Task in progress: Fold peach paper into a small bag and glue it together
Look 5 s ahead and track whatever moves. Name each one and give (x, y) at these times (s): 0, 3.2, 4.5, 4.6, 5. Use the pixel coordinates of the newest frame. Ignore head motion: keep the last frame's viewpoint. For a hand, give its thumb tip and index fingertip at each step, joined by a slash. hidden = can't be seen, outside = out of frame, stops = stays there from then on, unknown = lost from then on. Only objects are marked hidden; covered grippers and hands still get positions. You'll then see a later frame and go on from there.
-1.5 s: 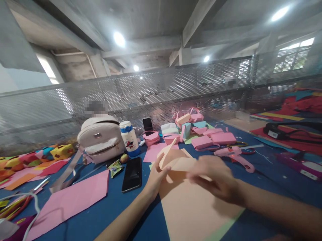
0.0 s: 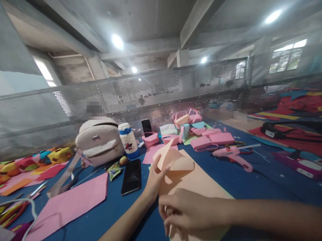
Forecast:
creased peach paper: hidden (175, 164) (182, 178) (182, 174) (173, 182)
right hand: (168, 223)/(167, 223) (166, 156)/(164, 156) (171, 149)/(169, 152) (172, 147)/(171, 150) (184, 169)/(179, 169)

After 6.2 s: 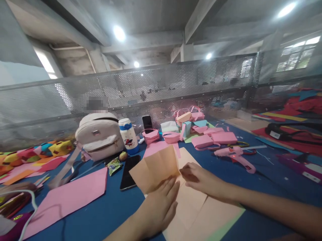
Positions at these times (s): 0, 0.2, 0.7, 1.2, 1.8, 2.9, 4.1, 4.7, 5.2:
creased peach paper: (175, 182) (178, 182) (180, 187) (182, 188) (182, 188) (179, 185) (171, 183) (177, 187) (179, 165)
left hand: (175, 204)/(182, 183) (177, 191)/(181, 183) (179, 192)/(184, 181) (181, 198)/(186, 192) (180, 199)/(186, 190) (182, 209)/(182, 213) (155, 178)/(157, 176) (166, 167)/(169, 165) (141, 148)/(150, 142)
right hand: (187, 182)/(182, 176) (186, 183)/(183, 176) (190, 185)/(186, 182) (191, 187)/(191, 187) (190, 184)/(193, 186) (190, 182)/(192, 185) (182, 180)/(184, 182) (177, 147)/(172, 138) (196, 144)/(198, 148)

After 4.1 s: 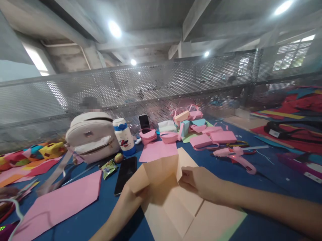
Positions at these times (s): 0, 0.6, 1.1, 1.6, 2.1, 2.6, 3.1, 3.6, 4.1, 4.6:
creased peach paper: (169, 187) (174, 195) (177, 168) (180, 170) (179, 178) (177, 185) (179, 187) (176, 189) stops
left hand: (151, 183)/(153, 180) (163, 171)/(166, 168) (135, 151)/(146, 143) (147, 197)/(160, 167) (157, 166)/(159, 163) (160, 167)/(159, 171) (161, 169)/(163, 171) (158, 169)/(159, 170) (158, 170)/(160, 171) (158, 173)/(160, 170)
right hand: (180, 184)/(182, 186) (173, 151)/(168, 140) (195, 145)/(197, 150) (202, 165)/(194, 162) (209, 153)/(193, 159) (188, 171)/(189, 172) (185, 174)/(188, 173) (184, 177)/(190, 180) (183, 180)/(184, 183) (185, 180)/(193, 178)

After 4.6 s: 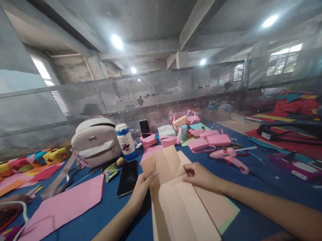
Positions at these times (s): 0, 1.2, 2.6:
right hand: (184, 180)/(191, 178) (178, 176)/(182, 181) (176, 174)/(173, 177)

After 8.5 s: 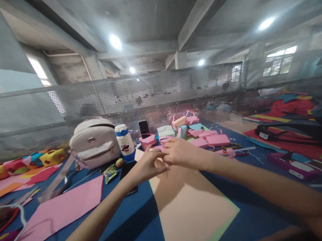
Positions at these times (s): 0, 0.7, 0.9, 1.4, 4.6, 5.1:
creased peach paper: (165, 171) (170, 168) (170, 165) (170, 165) (168, 160) (175, 142)
left hand: (168, 168)/(167, 163) (169, 163)/(170, 156) (170, 164)/(172, 149) (167, 163)/(171, 151) unknown

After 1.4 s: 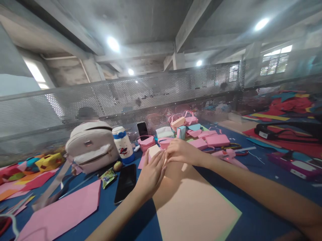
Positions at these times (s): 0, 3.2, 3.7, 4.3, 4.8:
creased peach paper: (169, 167) (167, 162) (174, 143) (176, 191) (182, 193)
right hand: (166, 161)/(167, 161) (169, 158)/(172, 163) (172, 149)/(174, 154) (192, 228)/(200, 240) (204, 238)/outside

